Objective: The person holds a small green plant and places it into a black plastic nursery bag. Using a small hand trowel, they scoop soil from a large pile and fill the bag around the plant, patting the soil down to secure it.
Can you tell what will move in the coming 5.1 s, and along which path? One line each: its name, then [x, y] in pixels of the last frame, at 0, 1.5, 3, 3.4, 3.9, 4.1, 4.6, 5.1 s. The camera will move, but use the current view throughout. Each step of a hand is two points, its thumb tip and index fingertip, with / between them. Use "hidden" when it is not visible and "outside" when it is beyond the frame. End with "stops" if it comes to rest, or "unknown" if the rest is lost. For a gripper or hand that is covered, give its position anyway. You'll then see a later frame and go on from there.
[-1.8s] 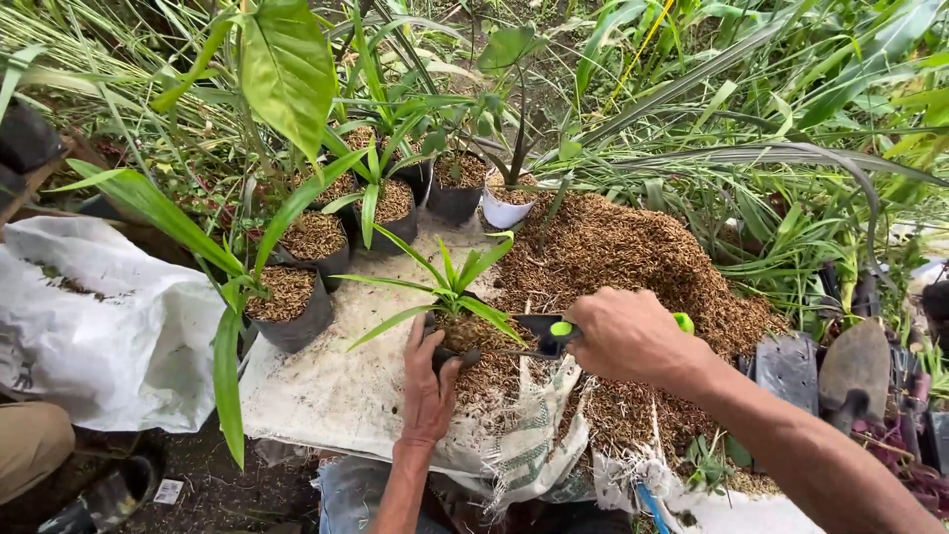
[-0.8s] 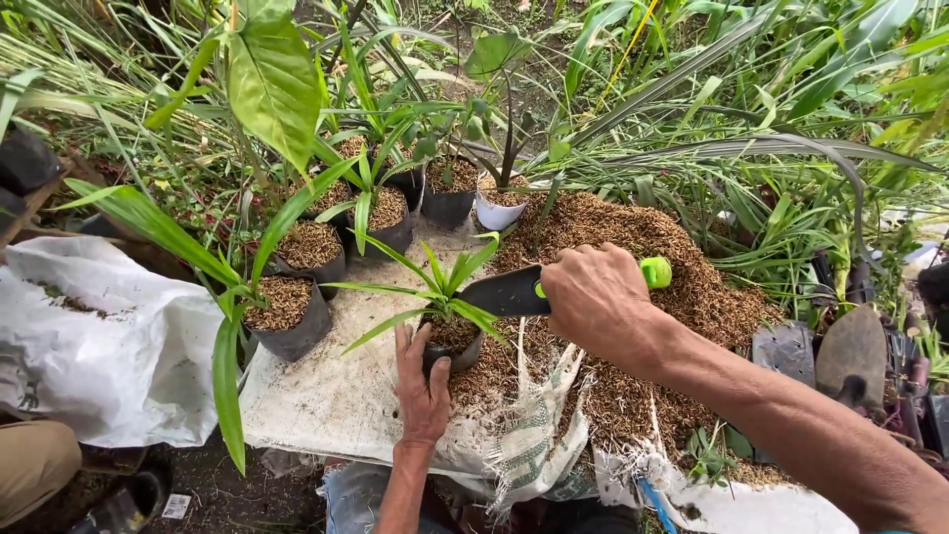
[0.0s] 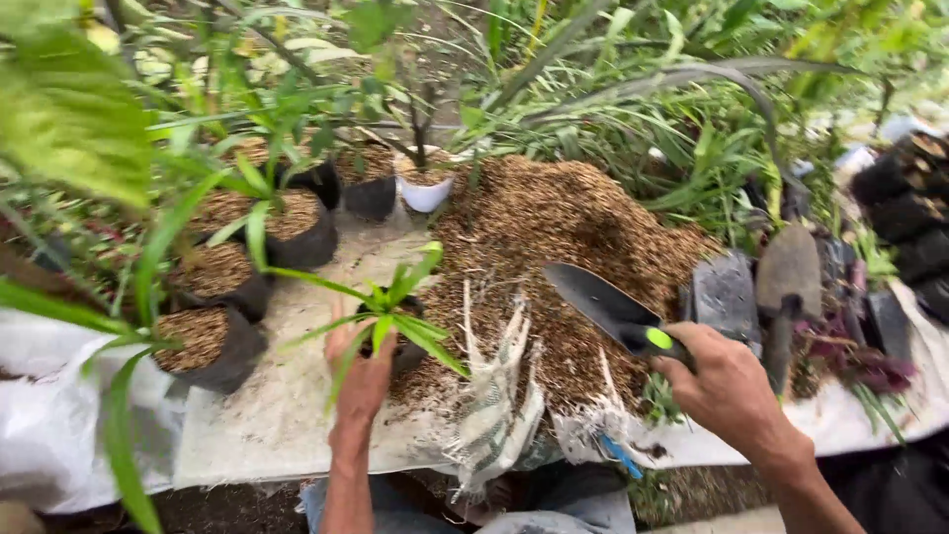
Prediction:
black hand trowel with green accents: [649, 335] [580, 329] [503, 266] [490, 241] [427, 267] [430, 262] [419, 245] [429, 275]
left hand: [394, 325]/[376, 307] [374, 337]/[364, 311] [381, 332]/[370, 321] [377, 325]/[383, 328] [378, 327]/[384, 334] [374, 323]/[372, 323] [383, 334]/[363, 323] [376, 329]/[365, 327]
right hand: [658, 365]/[660, 337] [590, 351]/[585, 325] [517, 291]/[509, 273] [443, 266]/[445, 247] [412, 299]/[411, 283] [417, 296]/[416, 286] [403, 281]/[400, 272] [415, 308]/[412, 303]

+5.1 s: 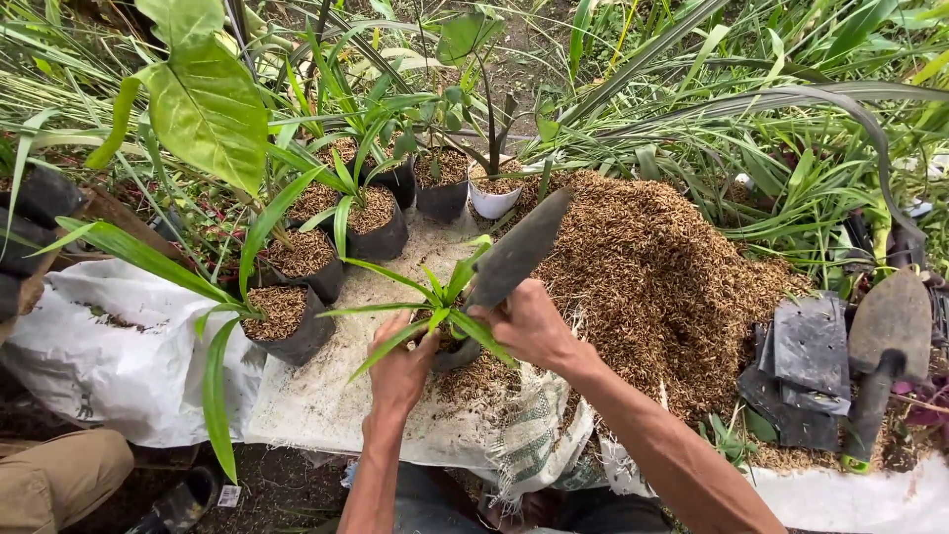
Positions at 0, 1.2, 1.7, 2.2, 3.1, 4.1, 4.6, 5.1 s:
black hand trowel with green accents: [492, 282] [481, 271] [720, 343] [726, 428] [732, 385] [570, 298] [550, 250] [529, 242]
small green plant in black nursery bag: [446, 329] [445, 331] [444, 332] [448, 318] [458, 307] [463, 300] [462, 300] [457, 307]
left hand: [435, 327]/[425, 323] [434, 333]/[431, 344] [467, 368]/[408, 312] [471, 354]/[409, 305] [477, 338]/[424, 297] [468, 317]/[441, 279] [457, 305]/[438, 262] [443, 325]/[453, 304]
right hand: [476, 312]/[473, 307] [474, 295]/[473, 282] [710, 376]/[706, 349] [727, 450]/[731, 429] [737, 408]/[744, 381] [582, 308]/[596, 320] [578, 257]/[575, 262] [548, 238]/[543, 249]

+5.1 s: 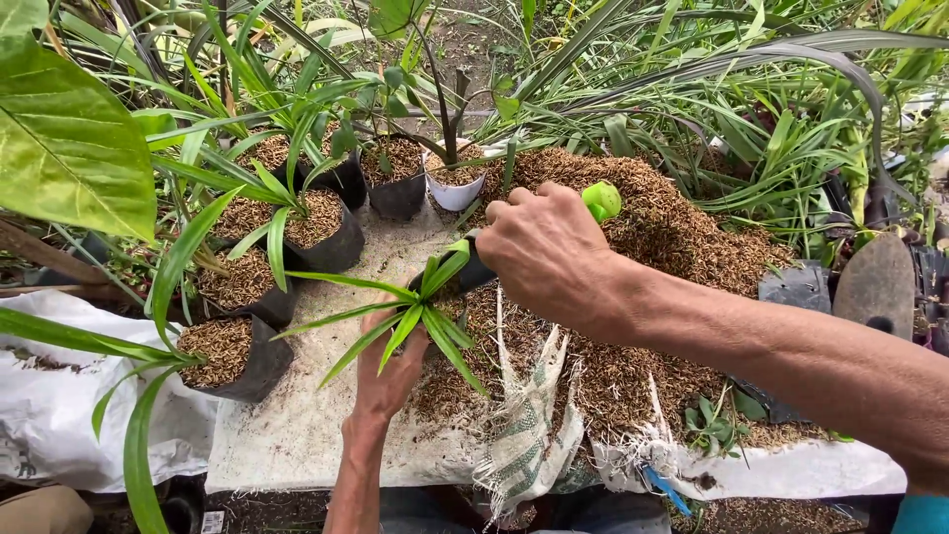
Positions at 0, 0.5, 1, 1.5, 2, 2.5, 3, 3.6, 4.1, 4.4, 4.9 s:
black hand trowel with green accents: [497, 252] [534, 232] [497, 232] [466, 232] [485, 259] [484, 251] [668, 294] [708, 386] [675, 356] [679, 353] [676, 367]
left hand: [412, 338]/[420, 313] [420, 324]/[418, 309] [414, 321]/[412, 324] [405, 314]/[401, 299] [411, 321]/[405, 316] [413, 318]/[397, 308] [423, 341]/[393, 311] [447, 360]/[379, 323] [449, 359]/[384, 323] stops
right hand: [518, 246]/[513, 258] [557, 259]/[548, 236] [480, 269]/[480, 246] [458, 263]/[454, 239] [471, 292]/[465, 271] [467, 281]/[464, 272] [661, 333]/[651, 301] [713, 410]/[709, 391] [679, 380]/[677, 365] [682, 379]/[691, 354] [688, 392]/[682, 358]

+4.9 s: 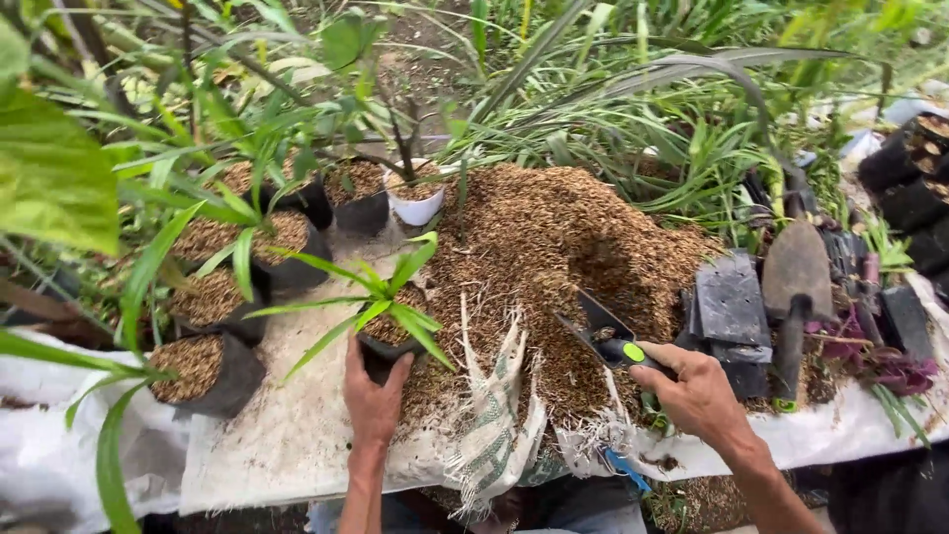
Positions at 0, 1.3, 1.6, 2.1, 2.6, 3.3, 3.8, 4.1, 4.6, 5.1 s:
black hand trowel with green accents: [624, 349] [491, 261] [608, 307] [698, 400] [676, 374] [704, 321] [698, 372] [683, 407] [636, 350] [645, 336]
left hand: [409, 356]/[358, 328] [398, 359]/[347, 334] [412, 330]/[369, 303] [380, 323]/[377, 322] [373, 343]/[357, 319] [347, 353]/[353, 333] [343, 355]/[349, 337] [348, 354]/[352, 336] [349, 354]/[357, 336] [361, 354]/[347, 327]
right hand: [635, 369]/[630, 341] [521, 276]/[505, 265] [625, 332]/[621, 315] [703, 420]/[705, 422] [688, 399]/[700, 368] [707, 337]/[725, 316] [704, 396]/[715, 370] [688, 431]/[689, 411] [640, 365]/[636, 351] [659, 357]/[658, 330]

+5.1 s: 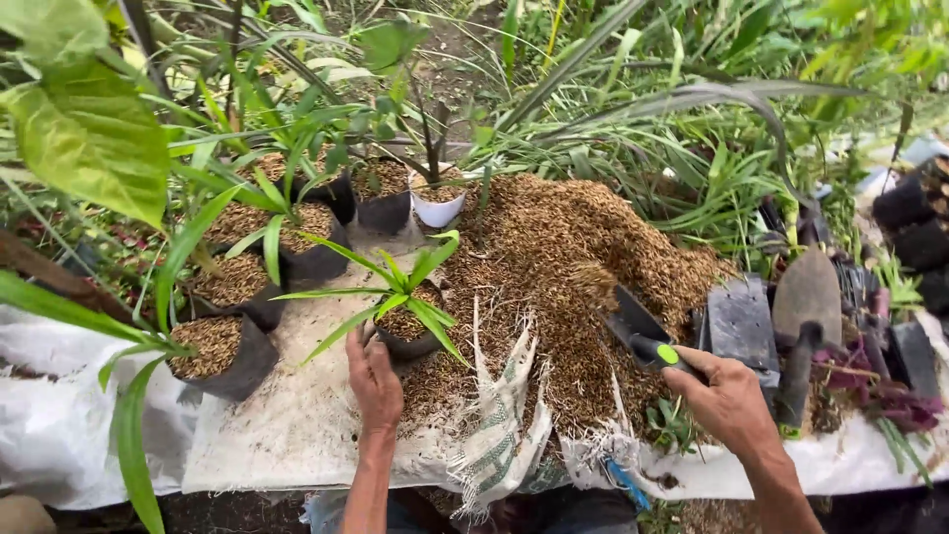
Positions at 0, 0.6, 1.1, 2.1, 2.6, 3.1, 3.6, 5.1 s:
black hand trowel with green accents: [657, 350] [512, 282] [497, 258] [480, 227] [436, 226] [453, 253] [467, 249] [715, 418]
left hand: [378, 344]/[364, 318] [407, 345]/[375, 312] [384, 342]/[363, 309] [393, 312]/[392, 309] [395, 310]/[392, 315] [401, 305]/[400, 336] [396, 305]/[396, 326] [440, 340]/[370, 311]
right hand: [669, 371]/[670, 345] [533, 301]/[532, 300] [521, 272]/[502, 259] [461, 249]/[456, 239] [431, 264]/[418, 240] [441, 286]/[434, 267] [449, 286]/[442, 263] [718, 444]/[724, 424]

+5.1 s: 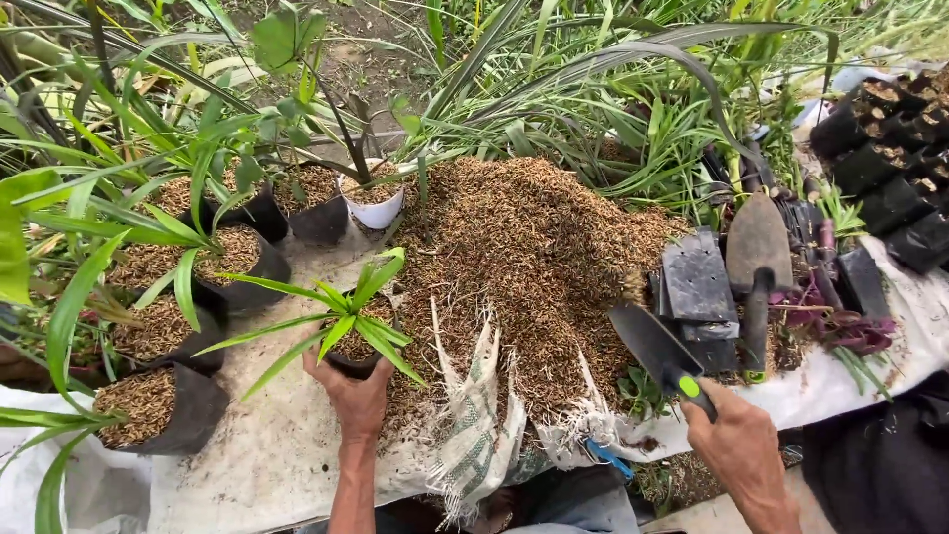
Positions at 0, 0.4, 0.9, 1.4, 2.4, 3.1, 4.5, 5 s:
black hand trowel with green accents: [682, 380] [652, 335] [639, 335] [556, 331] [419, 266] [478, 345] [429, 253] [382, 237]
left hand: [394, 354]/[315, 336] [391, 356]/[310, 333] [396, 354]/[305, 325] [387, 360]/[314, 325] [388, 355]/[314, 326] [371, 357]/[332, 327] [348, 339]/[350, 338] [364, 327]/[352, 330]
right hand: [687, 406]/[692, 384] [658, 357]/[664, 336] [644, 356]/[648, 330] [579, 352]/[567, 336] [447, 265]/[418, 261] [498, 351]/[487, 368] [407, 294]/[404, 274] [366, 276]/[364, 261]

